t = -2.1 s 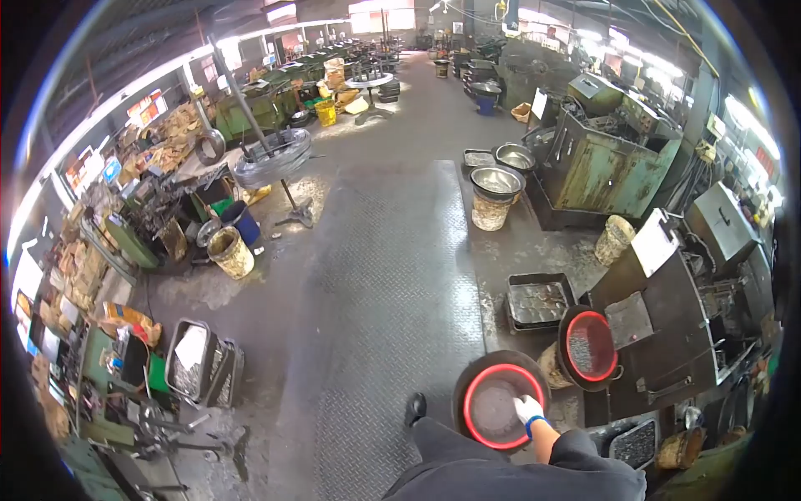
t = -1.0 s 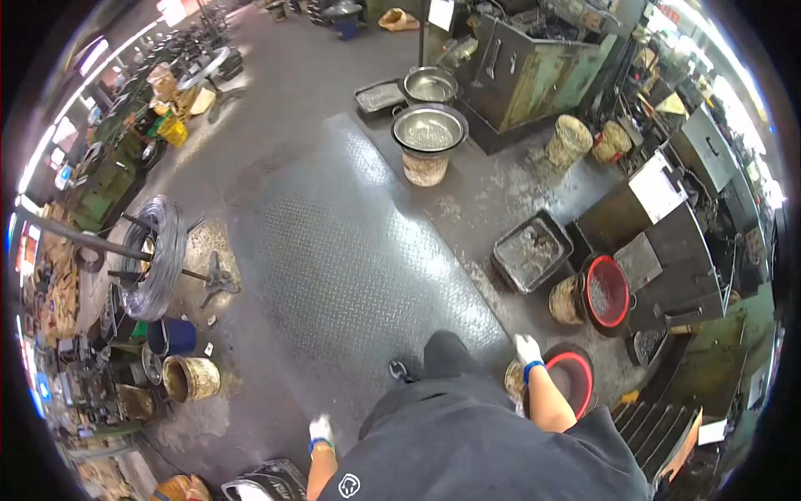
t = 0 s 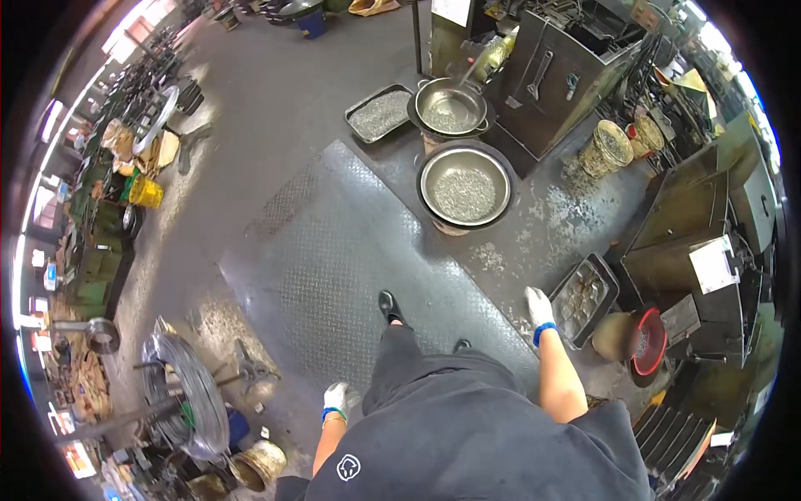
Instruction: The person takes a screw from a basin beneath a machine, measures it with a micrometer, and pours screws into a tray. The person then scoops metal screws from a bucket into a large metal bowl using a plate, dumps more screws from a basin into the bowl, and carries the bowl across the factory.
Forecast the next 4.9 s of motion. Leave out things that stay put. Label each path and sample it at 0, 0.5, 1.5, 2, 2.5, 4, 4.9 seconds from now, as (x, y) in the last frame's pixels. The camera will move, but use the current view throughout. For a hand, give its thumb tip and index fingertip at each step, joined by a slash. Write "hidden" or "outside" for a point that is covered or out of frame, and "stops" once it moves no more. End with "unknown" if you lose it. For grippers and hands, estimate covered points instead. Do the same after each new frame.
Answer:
left hand: (343, 383)/(344, 381) (308, 209)/(313, 213) (440, 86)/(447, 96) (452, 122)/(454, 120) (453, 102)/(459, 108) (473, 49)/(483, 62) (464, 43)/(466, 51)
right hand: (528, 290)/(528, 288) (504, 278)/(500, 285) (469, 229)/(464, 243) (455, 183)/(451, 200) (459, 182)/(455, 195) (478, 59)/(486, 55) (466, 43)/(471, 41)

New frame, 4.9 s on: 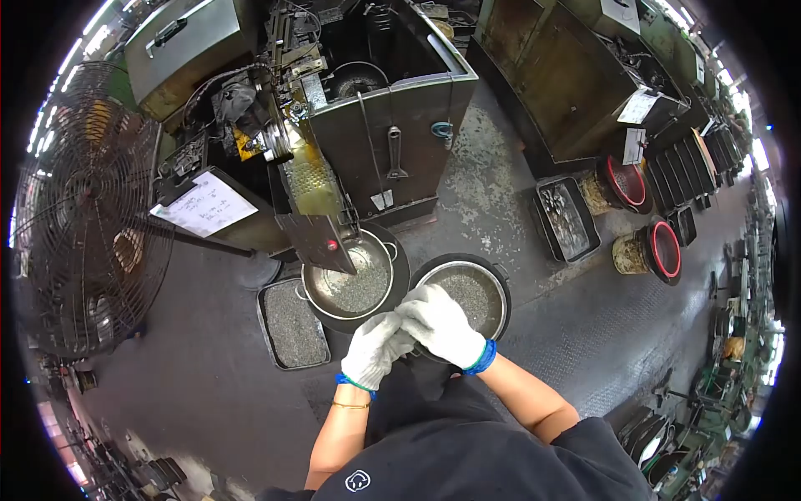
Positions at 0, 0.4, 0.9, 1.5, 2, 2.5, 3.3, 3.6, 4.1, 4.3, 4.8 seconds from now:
blue micrometer: (443, 132) (443, 132) (452, 131) (468, 125) (562, 239) (572, 348) (562, 361) (561, 363) (558, 361) (555, 360) (559, 368)
left hand: (393, 318)/(403, 318) (350, 293)/(355, 294) (332, 311)/(338, 311) (338, 302)/(345, 300) (421, 288)/(429, 289) (532, 347)/(536, 344) (543, 376)/(544, 369) (542, 378)/(543, 370) (533, 370)/(541, 366) (537, 373)/(541, 369) (530, 377)/(529, 369)
right hand: (407, 323)/(403, 312) (424, 203)/(419, 197) (448, 132)/(440, 131) (464, 120)/(468, 119) (564, 233)/(566, 183) (602, 315)/(582, 296) (586, 331)/(568, 312) (589, 332)/(569, 317) (583, 331)/(572, 320) (584, 330)/(564, 311) (584, 341)/(564, 324)

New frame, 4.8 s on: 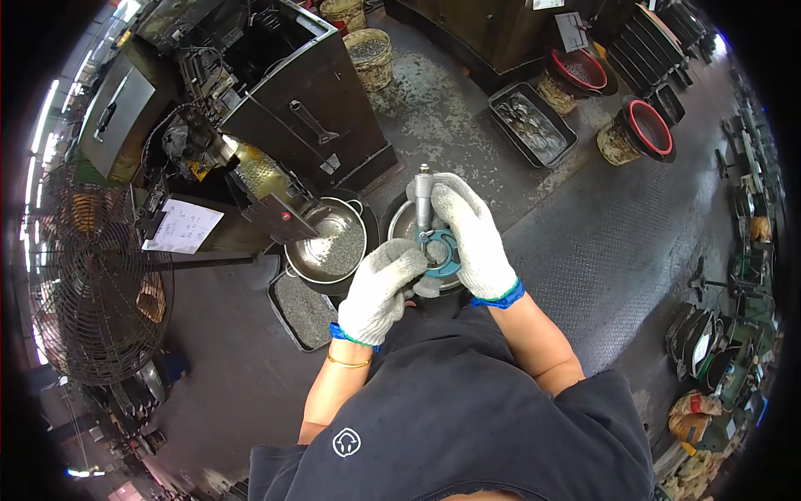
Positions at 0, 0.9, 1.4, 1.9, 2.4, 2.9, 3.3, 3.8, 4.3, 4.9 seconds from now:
blue micrometer: (432, 235) (435, 243) (438, 251) (447, 263) (461, 267) (469, 266) (471, 265) (472, 267) (486, 265) (517, 268)
single small screw: (424, 252) (426, 256) (428, 264) (437, 277) (452, 283) (461, 285) (463, 285) (455, 285) (476, 283) hidden
left hand: (415, 257)/(421, 251) (417, 265)/(426, 257) (422, 275)/(431, 268) (431, 288)/(438, 280) (447, 297)/(449, 289) (456, 299)/(455, 290) (458, 298)/(459, 291) (445, 282)/(455, 277) (468, 281)/(475, 276) (504, 284)/(509, 282)
right hand: (440, 194)/(416, 187) (447, 199)/(422, 194) (452, 208)/(425, 200) (458, 219)/(432, 213) (473, 225)/(444, 218) (484, 219)/(454, 214) (491, 224)/(464, 214) (484, 226)/(460, 218) (506, 231)/(486, 217) (534, 238)/(511, 224)

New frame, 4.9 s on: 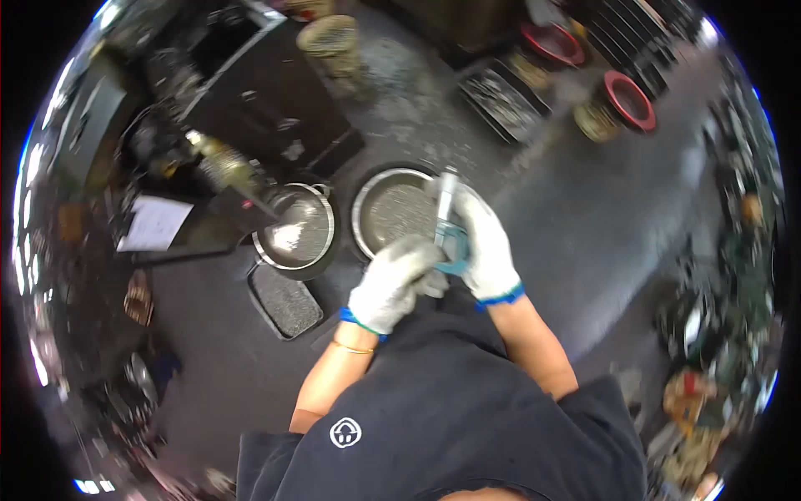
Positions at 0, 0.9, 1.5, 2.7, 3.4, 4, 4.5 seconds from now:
blue micrometer: (449, 233) (390, 247) (368, 265) hidden (383, 271) (384, 266) (387, 258)
single small screw: hidden hidden (358, 284) hidden (374, 279) (377, 274) (375, 285)
left hand: (431, 250)/(441, 249) (362, 282)/(376, 279) (344, 285)/(360, 278) unknown
right hand: (465, 199)/(441, 187) (393, 215)/(377, 205) (377, 219)/(354, 212) unknown

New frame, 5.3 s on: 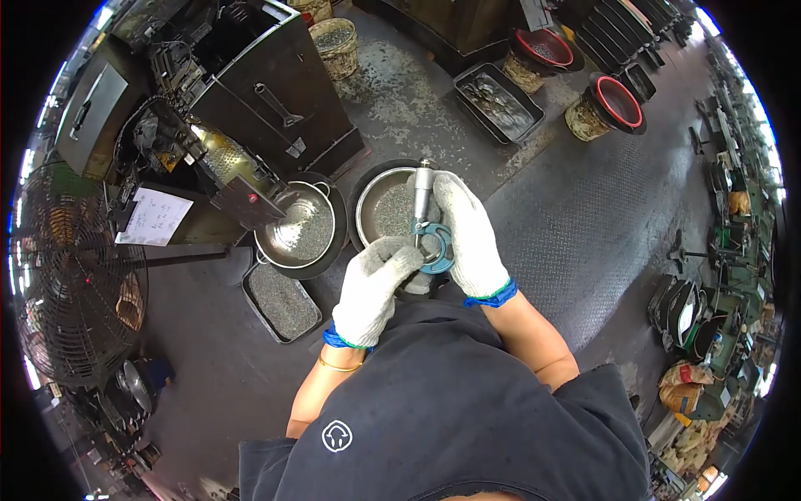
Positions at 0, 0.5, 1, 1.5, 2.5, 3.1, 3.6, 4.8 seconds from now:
blue micrometer: (429, 230) (431, 235) (436, 235) (439, 238) (505, 226) (435, 158) (308, 56) hidden
left hand: (409, 253)/(415, 246) (415, 257)/(419, 248) (418, 255)/(426, 248) (420, 257)/(424, 252) (380, 254)/(367, 251) (361, 282)/(359, 281) (294, 281)/(298, 280) (375, 233)/(359, 236)
right hand: (445, 186)/(424, 180) (452, 188)/(428, 182) (458, 193)/(439, 182) (446, 198)/(430, 191) (516, 198)/(501, 194) (444, 156)/(431, 141) (312, 55)/(314, 48) (445, 215)/(459, 207)

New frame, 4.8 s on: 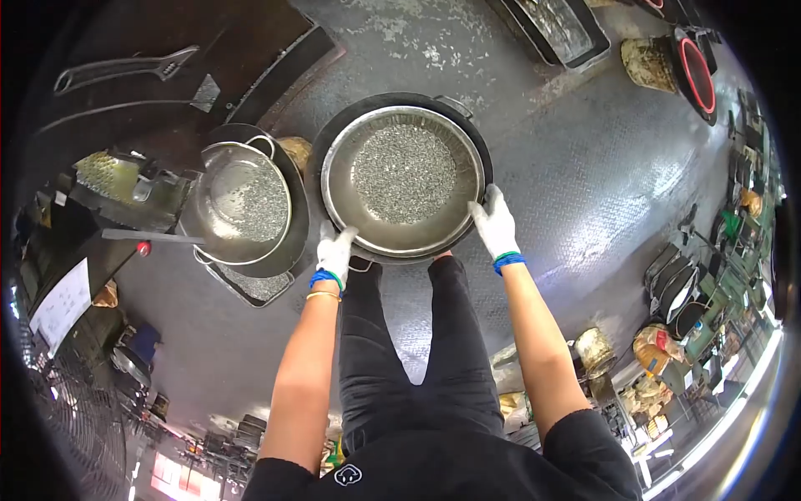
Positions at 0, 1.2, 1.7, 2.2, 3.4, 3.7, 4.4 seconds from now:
large perforated steel bowl: (403, 180) (396, 213) (455, 226) (460, 235) (242, 363) (226, 346) (222, 337)
pile of small metal screws: (403, 174) (409, 198) (441, 220) (449, 206) (276, 337) (243, 294) (243, 267)
left hand: (356, 229)/(330, 222) (324, 285)/(313, 279) (351, 292)/(339, 283) (378, 307)/(365, 298) (215, 385)/(217, 383) (184, 342)/(188, 343) (180, 337)/(183, 339)
right hand: (473, 204)/(494, 186) (514, 204)/(518, 199) (574, 222)/(575, 215) (581, 206)/(574, 199) (278, 334)/(285, 315) (264, 331)/(264, 329) (254, 324)/(256, 323)

